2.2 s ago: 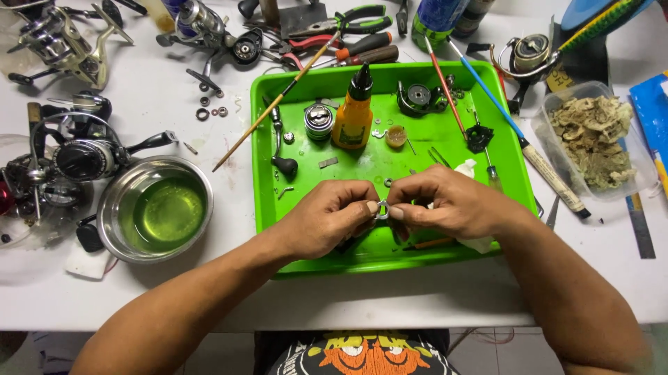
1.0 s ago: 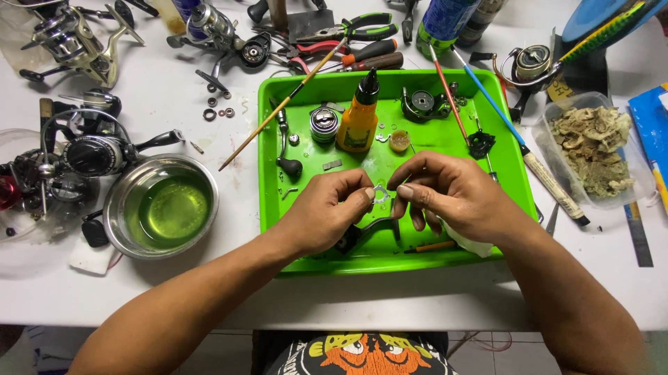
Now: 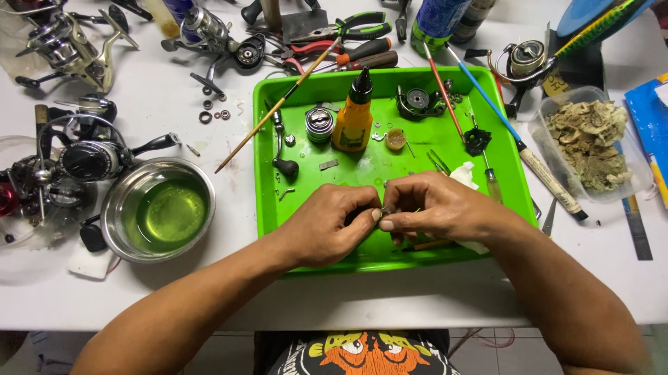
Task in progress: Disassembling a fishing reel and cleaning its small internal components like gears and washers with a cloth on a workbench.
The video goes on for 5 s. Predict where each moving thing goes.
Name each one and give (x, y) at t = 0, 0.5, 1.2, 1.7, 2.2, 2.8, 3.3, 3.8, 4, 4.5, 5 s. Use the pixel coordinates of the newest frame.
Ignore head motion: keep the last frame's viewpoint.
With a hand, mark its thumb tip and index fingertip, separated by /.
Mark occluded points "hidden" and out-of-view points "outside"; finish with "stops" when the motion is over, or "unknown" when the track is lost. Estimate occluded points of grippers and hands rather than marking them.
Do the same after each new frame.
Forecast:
small silver ring-shaped reel part: (383, 213) (385, 216) (383, 211) (382, 209) (376, 202) (386, 171) (386, 176) stops
left hand: (376, 210)/(375, 220) (378, 215)/(377, 224) (376, 210)/(376, 218) (376, 209)/(373, 218) (369, 196)/(365, 211) (383, 164)/(379, 179) (383, 168)/(381, 184) stops
right hand: (380, 229)/(385, 229) (385, 228)/(391, 234) (380, 224)/(390, 227) (386, 219)/(384, 228) (373, 215)/(380, 219) (386, 183)/(386, 186) (386, 187)/(389, 191) (381, 188)/(377, 196) (384, 190)/(387, 197) (382, 192)/(376, 198) (385, 189)/(384, 198)

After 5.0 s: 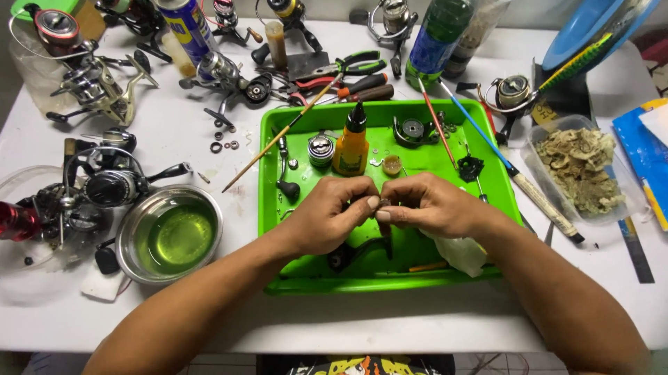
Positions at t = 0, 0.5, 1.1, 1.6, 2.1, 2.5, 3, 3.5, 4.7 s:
right hand: (380, 212)/(380, 221) (382, 217)/(385, 224) (388, 214)/(381, 224) (398, 201)/(401, 200) (387, 197)/(388, 202) (390, 188)/(381, 181) (384, 197)/(385, 204) (379, 199)/(388, 211) (377, 199)/(390, 218)

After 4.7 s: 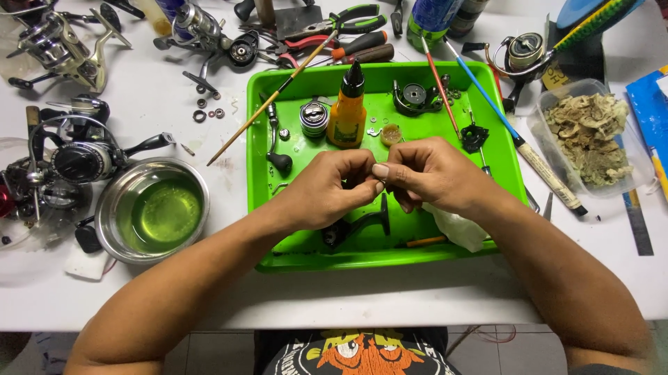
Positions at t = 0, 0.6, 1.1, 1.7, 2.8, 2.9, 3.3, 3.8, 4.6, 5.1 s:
right hand: (376, 172)/(389, 193) (383, 166)/(391, 181) (386, 166)/(392, 181) (382, 163)/(389, 185) (382, 164)/(391, 181) (383, 163)/(390, 182) (385, 163)/(390, 177) (384, 163)/(389, 180) (382, 164)/(391, 181) (378, 171)/(392, 188)

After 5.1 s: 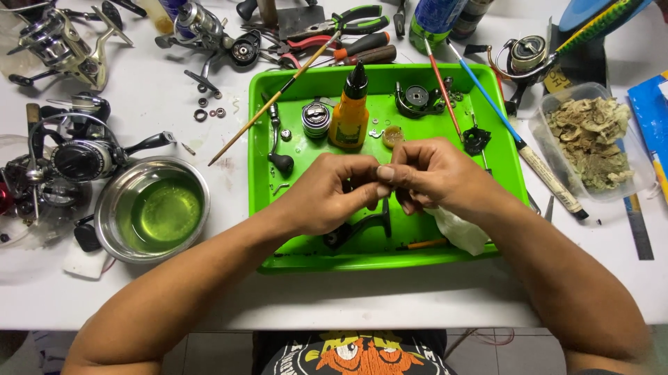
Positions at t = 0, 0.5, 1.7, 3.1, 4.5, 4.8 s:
small silver ring-shaped reel part: (383, 181) (380, 168) (384, 174) (374, 165) (377, 180) (379, 182)
left hand: (385, 189)/(382, 195) (380, 178)/(375, 185) (385, 177)/(381, 186) (370, 163)/(368, 180) (375, 167)/(361, 193) (375, 168)/(361, 194)
right hand: (380, 172)/(393, 189) (390, 163)/(401, 179) (389, 171)/(390, 181) (395, 158)/(389, 155) (383, 187)/(381, 184) (382, 191)/(382, 183)

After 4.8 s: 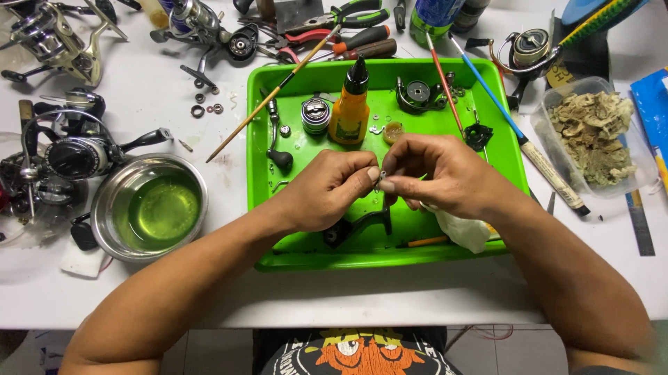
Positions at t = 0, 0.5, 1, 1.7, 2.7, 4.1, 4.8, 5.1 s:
small silver ring-shaped reel part: (380, 179) (384, 189) stops
left hand: (375, 165)/(361, 191) (383, 176)/(367, 197) (383, 175)/(367, 198) (386, 181)/(375, 202) (383, 183)/(379, 205) (381, 177)/(367, 201) stops
right hand: (383, 188)/(382, 180) (386, 201)/(385, 190) (383, 201)/(384, 188) (383, 204)/(387, 193) (383, 203)/(391, 198) stops

